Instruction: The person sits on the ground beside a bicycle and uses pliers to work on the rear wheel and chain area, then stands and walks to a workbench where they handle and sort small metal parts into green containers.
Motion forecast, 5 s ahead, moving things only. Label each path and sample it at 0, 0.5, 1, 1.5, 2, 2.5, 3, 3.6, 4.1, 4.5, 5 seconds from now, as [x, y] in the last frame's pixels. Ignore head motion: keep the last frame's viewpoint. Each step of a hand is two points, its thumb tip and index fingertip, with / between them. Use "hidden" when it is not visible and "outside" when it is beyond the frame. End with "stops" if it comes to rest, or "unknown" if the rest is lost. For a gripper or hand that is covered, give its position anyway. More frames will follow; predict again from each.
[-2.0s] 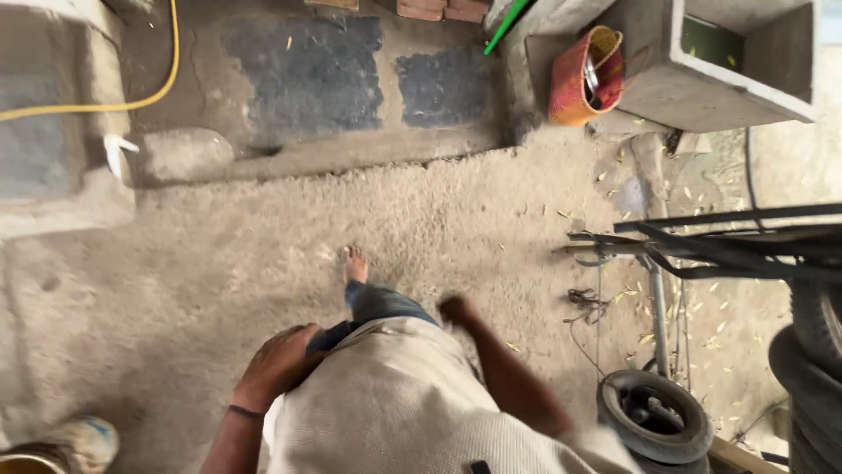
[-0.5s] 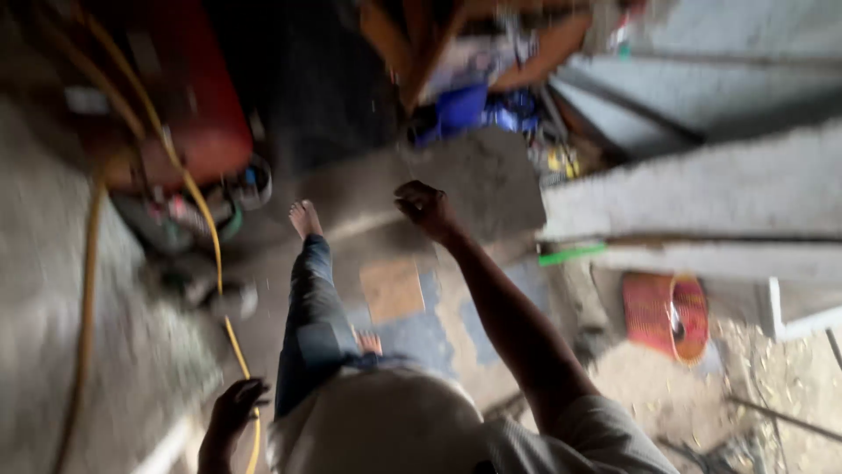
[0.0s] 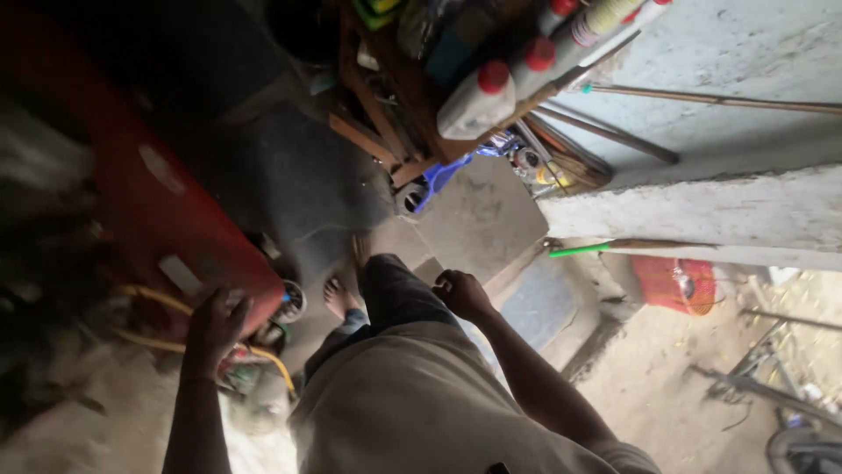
long metal bolt: hidden hidden hidden hidden hidden outside [316, 40] [360, 258] [372, 269] [380, 204] [318, 37]
left hand: [251, 296]/[241, 288] [236, 191]/[231, 179] outside outside outside outside [318, 15]/[317, 23] [387, 255]/[369, 257] [392, 266]/[386, 252] [387, 184]/[382, 173] [298, 21]/[311, 29]
right hand: [432, 289]/[436, 282] [362, 155]/[360, 147] [323, 42]/[336, 31] [310, 44]/[321, 44] [328, 53]/[338, 54] [295, 18]/[306, 20] [280, 41]/[286, 45] [339, 254]/[335, 257] [355, 272]/[339, 275] [372, 220]/[364, 226] [342, 59]/[338, 65]

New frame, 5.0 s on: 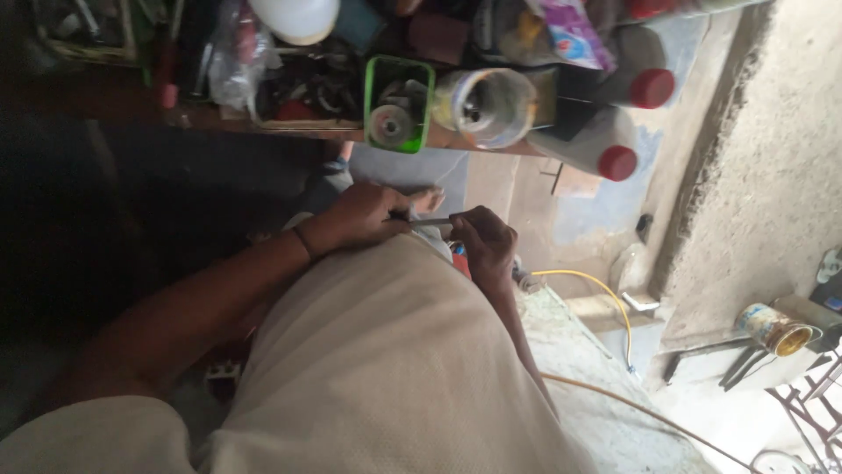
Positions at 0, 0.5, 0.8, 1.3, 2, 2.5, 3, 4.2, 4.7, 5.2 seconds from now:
long metal bolt: [429, 221] [410, 207] [417, 214] [425, 222] [397, 217] [377, 213] [377, 218] [378, 210] hidden hidden
green plastic container of screws: [397, 104] [397, 104] [397, 104] [392, 120] [382, 126] [301, 119] [300, 104] stops
white round spool: [389, 125] [389, 125] [389, 125] [389, 125] [382, 150] [299, 142] [300, 140] [275, 124] [240, 66] [228, 104]
left hand: [411, 230]/[414, 215] [381, 214]/[370, 202] [350, 177]/[337, 171] [378, 117]/[359, 112] [366, 130]/[357, 134] [278, 113]/[269, 104] [299, 156]/[318, 92] [287, 134]/[266, 109] [256, 79]/[260, 60] [230, 105]/[259, 104]
right hand: [462, 222]/[460, 224] [446, 207]/[445, 209] [445, 202]/[448, 207] [419, 224]/[419, 226] [371, 186]/[382, 177] [364, 201]/[369, 198] [365, 207]/[372, 205] [366, 200]/[369, 198] [308, 172]/[318, 152] [317, 158]/[329, 141]

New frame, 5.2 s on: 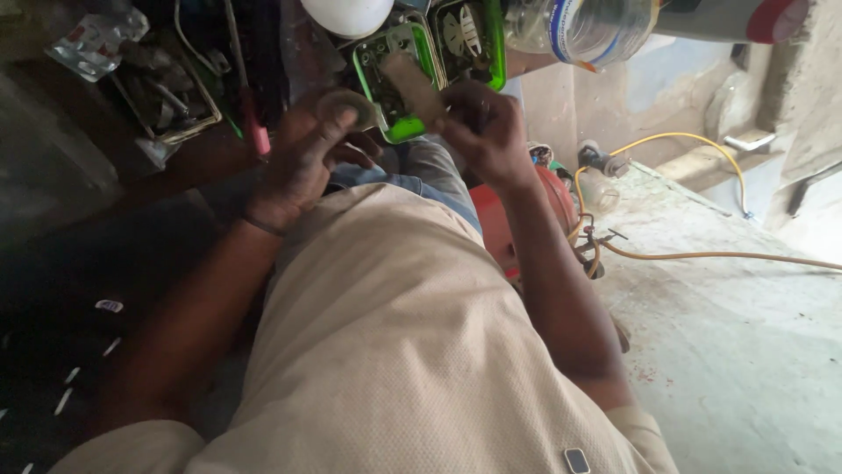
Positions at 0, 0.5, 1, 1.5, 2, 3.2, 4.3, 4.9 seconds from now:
long metal bolt: hidden hidden hidden hidden hidden [385, 86] [381, 78] [422, 95]
bunch of metal brackets and rings: [413, 88] [327, 129] [328, 134] [343, 138] [333, 129] [339, 136] [324, 133] [343, 109]
left hand: [347, 111]/[360, 95] [347, 131]/[349, 118] [350, 131]/[352, 111] [354, 131]/[359, 107] [340, 140]/[348, 104] [341, 121]/[345, 99] [325, 116]/[334, 94] [360, 123]/[349, 79]
right hand: [427, 126]/[431, 103] [430, 144]/[428, 118] [427, 103]/[434, 91] [400, 109]/[411, 92] [385, 151]/[390, 141] [400, 84]/[404, 75] [387, 76]/[387, 53] [401, 67]/[409, 51]

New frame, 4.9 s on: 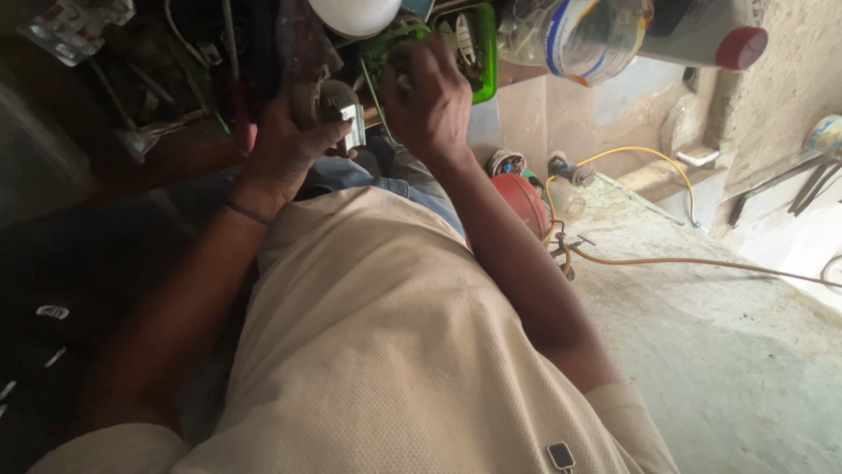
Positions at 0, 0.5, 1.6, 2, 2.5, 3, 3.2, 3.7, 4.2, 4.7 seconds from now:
long metal bolt: [410, 103] [441, 118] [397, 153] [388, 148] [384, 146] [398, 148] [408, 132] [464, 116] [481, 128] [476, 143]
left hand: [349, 127]/[338, 84] [366, 138]/[332, 66] [396, 152]/[384, 152] [387, 164]/[394, 141] [388, 149]/[397, 139] [360, 119]/[370, 128] [373, 94]/[375, 94] [344, 49]/[346, 45] [371, 54]/[366, 55] [463, 148]/[459, 143]
right hand: [391, 75]/[400, 60] [443, 122]/[441, 123] [398, 176]/[405, 174] [395, 171]/[396, 166] [388, 177]/[392, 173] [404, 156]/[405, 148] [404, 129]/[420, 122] [454, 125]/[470, 126] [475, 138]/[474, 127] [486, 150]/[488, 139]

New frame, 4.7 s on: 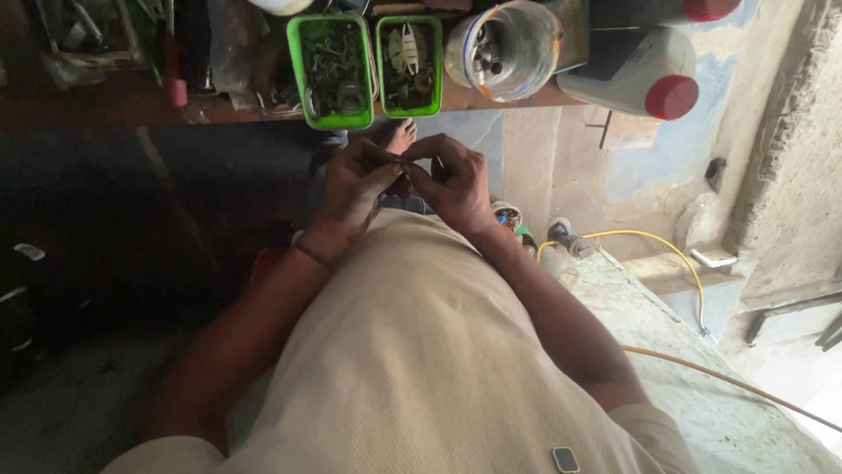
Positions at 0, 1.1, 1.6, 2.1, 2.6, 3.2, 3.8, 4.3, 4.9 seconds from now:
long metal bolt: [405, 161] hidden [456, 147] [415, 128] hidden hidden [337, 122] [344, 109] [351, 121]
left hand: [396, 164]/[392, 159] [406, 136]/[413, 127] [427, 147]/[429, 147] [415, 135]/[413, 134] [371, 137]/[369, 134] [336, 127]/[333, 120] [334, 124]/[338, 124] [336, 115]/[340, 115] [340, 121]/[342, 116]
right hand: [412, 168]/[413, 157] [417, 177]/[412, 159] [443, 149]/[450, 140] [429, 138]/[418, 122] [390, 122]/[389, 100] [354, 114]/[351, 100] [350, 129]/[342, 115] [357, 123]/[348, 106] [364, 118]/[367, 116]

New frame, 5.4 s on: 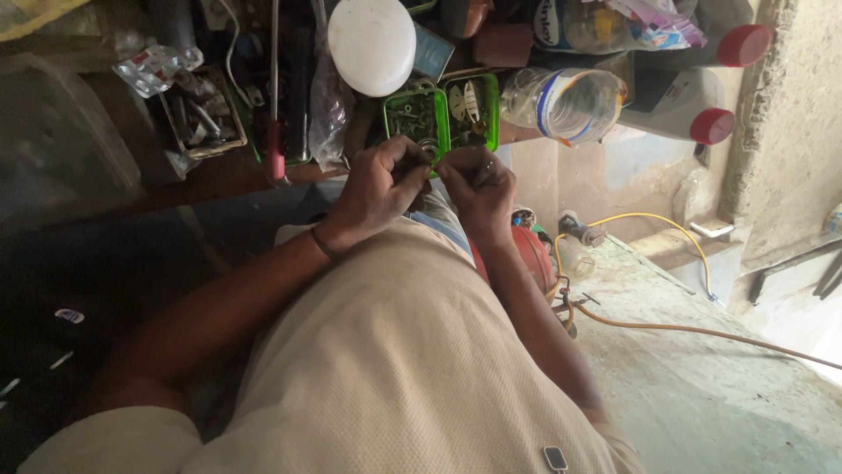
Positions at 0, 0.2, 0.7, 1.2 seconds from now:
right hand: [444, 167]/[449, 164] [441, 166]/[448, 156] [442, 171]/[446, 164] [424, 179]/[435, 178]

